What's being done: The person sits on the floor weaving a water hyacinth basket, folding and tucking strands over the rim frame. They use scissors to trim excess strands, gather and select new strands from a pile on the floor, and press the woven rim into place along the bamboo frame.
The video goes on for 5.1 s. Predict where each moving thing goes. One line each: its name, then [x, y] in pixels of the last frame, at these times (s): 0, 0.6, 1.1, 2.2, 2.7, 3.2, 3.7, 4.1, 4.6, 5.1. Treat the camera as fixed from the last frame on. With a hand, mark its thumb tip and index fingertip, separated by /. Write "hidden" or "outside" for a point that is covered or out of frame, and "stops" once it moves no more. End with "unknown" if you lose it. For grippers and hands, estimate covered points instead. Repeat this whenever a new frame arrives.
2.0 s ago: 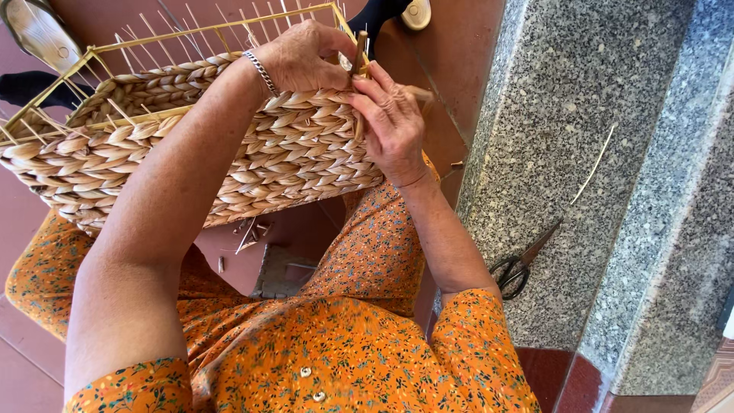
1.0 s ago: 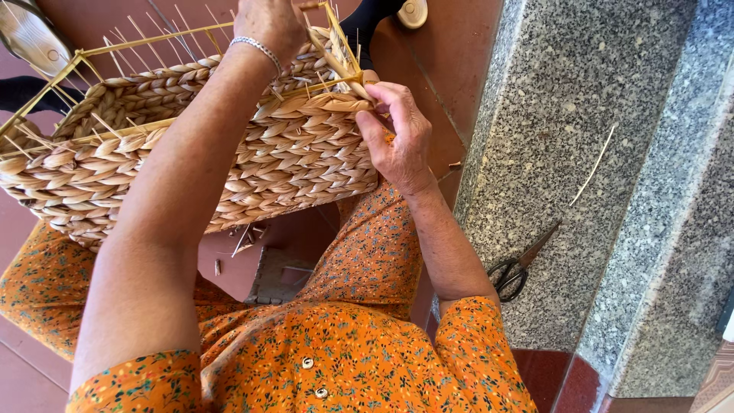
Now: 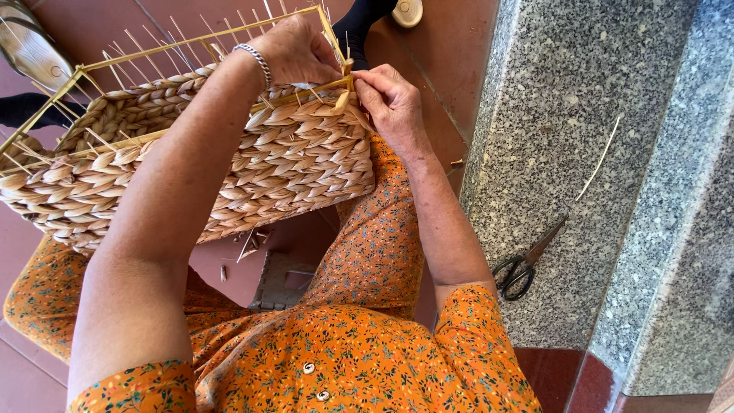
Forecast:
woven water hyacinth basket: [206, 147] [203, 146] [190, 146] [179, 165] [176, 158] [191, 150] [182, 155] [163, 146] [235, 213] [212, 263]
shorter water hyacinth strand: [347, 71] [379, 67] [415, 66] [404, 53] [404, 53] [364, 79] [359, 102] [353, 131] [151, 339] [150, 382]
longer water hyacinth strand: [361, 118] [361, 118] [361, 118] [361, 118] [368, 160] [424, 201] [410, 139] [266, 71] [146, 300] [136, 368]
left hand: [336, 82]/[332, 72] [313, 45]/[321, 37] [334, 115]/[308, 92] [225, 183]/[213, 151] [272, 170]/[257, 129] [340, 92]/[338, 79] [358, 68]/[345, 79] [172, 20]/[191, 50] [53, 220]/[72, 218] [89, 249]/[71, 239]
right hand: [359, 84]/[351, 76] [400, 61]/[396, 64] [507, 0]/[491, 12] [480, 63]/[496, 51] [368, 91]/[377, 82] [371, 72]/[373, 67] [380, 81]/[386, 94] [387, 66]/[392, 67] [321, 211]/[346, 192] [265, 280]/[271, 260]

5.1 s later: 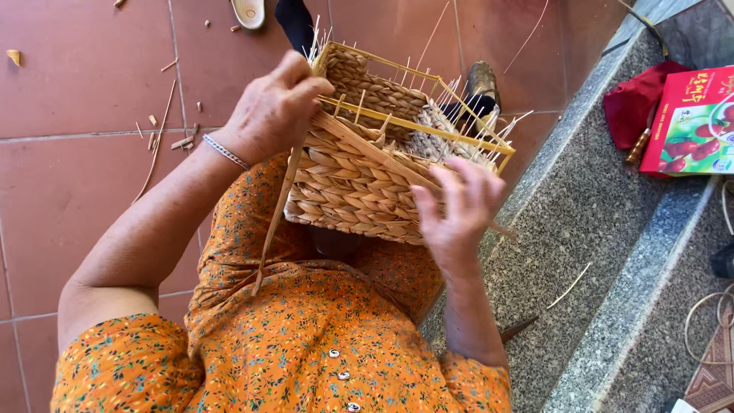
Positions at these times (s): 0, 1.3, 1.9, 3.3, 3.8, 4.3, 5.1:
shorter water hyacinth strand: [279, 212] [293, 208] [341, 202] [416, 141] [430, 148] [430, 148] [396, 109]
longer water hyacinth strand: [384, 158] [361, 139] [427, 203] [376, 149] [389, 165] [471, 219] [377, 162]
left hand: [314, 104]/[325, 89] [334, 110]/[331, 108] [344, 116]/[339, 90] [346, 128]/[350, 121] [363, 111]/[366, 100] [368, 120]/[365, 114] [378, 75]/[376, 92]
right hand: [410, 186]/[435, 170] [362, 140]/[381, 156] [318, 164]/[322, 148] [388, 125]/[402, 133] [397, 188]/[413, 188] [498, 214]/[506, 213] [375, 143]/[384, 122]

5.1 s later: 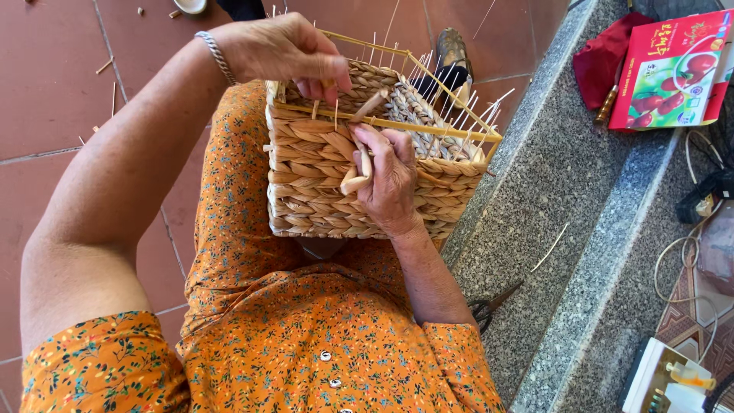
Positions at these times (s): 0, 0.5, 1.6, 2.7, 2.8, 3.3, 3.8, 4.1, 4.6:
shorter water hyacinth strand: [369, 106] [350, 100] hidden hidden hidden hidden [388, 156] [433, 174] [370, 146]
longer water hyacinth strand: [358, 174] [342, 140] [348, 73] [457, 122] [455, 123] [382, 153] [410, 148] [409, 171] [211, 97]
left hand: [346, 74]/[346, 90] [332, 91]/[328, 86] [346, 39]/[317, 40] [428, 101]/[415, 115] [426, 79]/[417, 104] [345, 134]/[341, 120] [346, 136]/[352, 98] [358, 170]/[375, 126] [297, 113]/[326, 122]
right hand: [352, 149]/[359, 129] [360, 150]/[360, 142] [343, 165]/[350, 143] [412, 149]/[422, 136] [408, 143]/[415, 130] [384, 158]/[393, 161] [423, 166]/[443, 165] [426, 202]/[426, 198] [375, 164]/[388, 143]

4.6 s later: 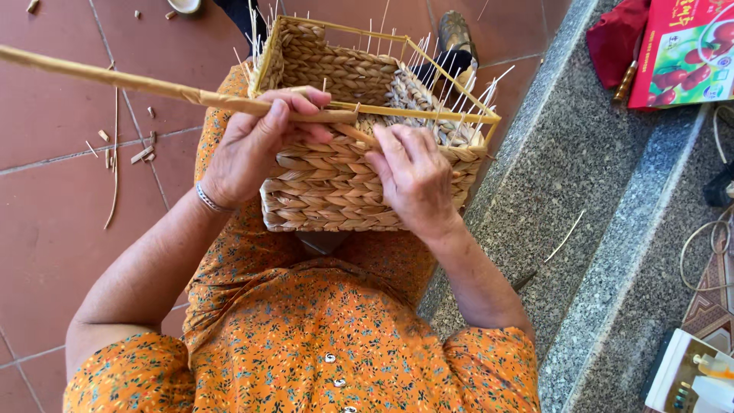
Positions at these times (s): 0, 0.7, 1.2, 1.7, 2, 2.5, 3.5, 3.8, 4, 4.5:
shorter water hyacinth strand: [358, 135] [383, 113] [375, 106] [345, 50] [330, 57] hidden hidden [320, 88] [311, 89] [285, 90]
longer water hyacinth strand: [183, 92] [202, 205] [159, 147] [159, 147] [193, 183] [202, 191] [169, 198] [224, 199] [211, 207] [278, 181]
left hand: [276, 104]/[307, 112] [274, 153]/[300, 123] [371, 85]/[365, 98] [343, 74]/[363, 50] [315, 34]/[339, 16] [314, 99]/[323, 99] [303, 118]/[301, 106] [328, 47]/[316, 56] [358, 94]/[356, 88] [262, 159]/[233, 108]
right hand: [364, 154]/[376, 132] [377, 109]/[400, 110] [360, 107]/[394, 101] [349, 134]/[341, 104] [345, 142]/[334, 114] [342, 146]/[333, 117] [334, 144]/[328, 120] [336, 142]/[326, 118] [340, 141]/[332, 125] [454, 170]/[491, 154]

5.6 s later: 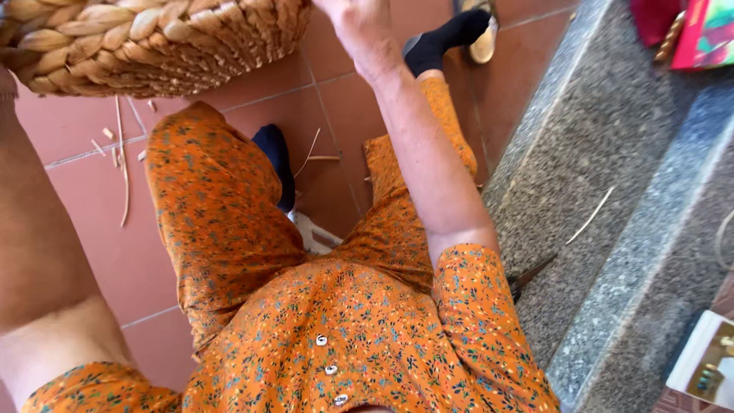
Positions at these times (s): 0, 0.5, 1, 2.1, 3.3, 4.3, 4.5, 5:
woven water hyacinth basket: hidden outside [158, 143] [155, 131] [222, 137] [197, 166] [170, 98] [184, 63]

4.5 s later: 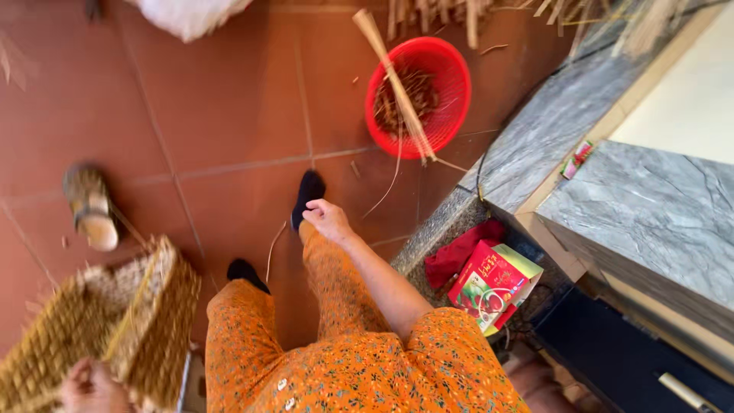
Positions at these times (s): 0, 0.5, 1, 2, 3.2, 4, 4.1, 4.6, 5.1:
woven water hyacinth basket: [103, 333] [120, 286] stops
left hand: [92, 344]/[80, 346] [223, 130]/[223, 123] [274, 25]/[273, 23] outside outside outside outside outside outside
right hand: [282, 197]/[291, 180] [377, 4]/outside outside outside unknown

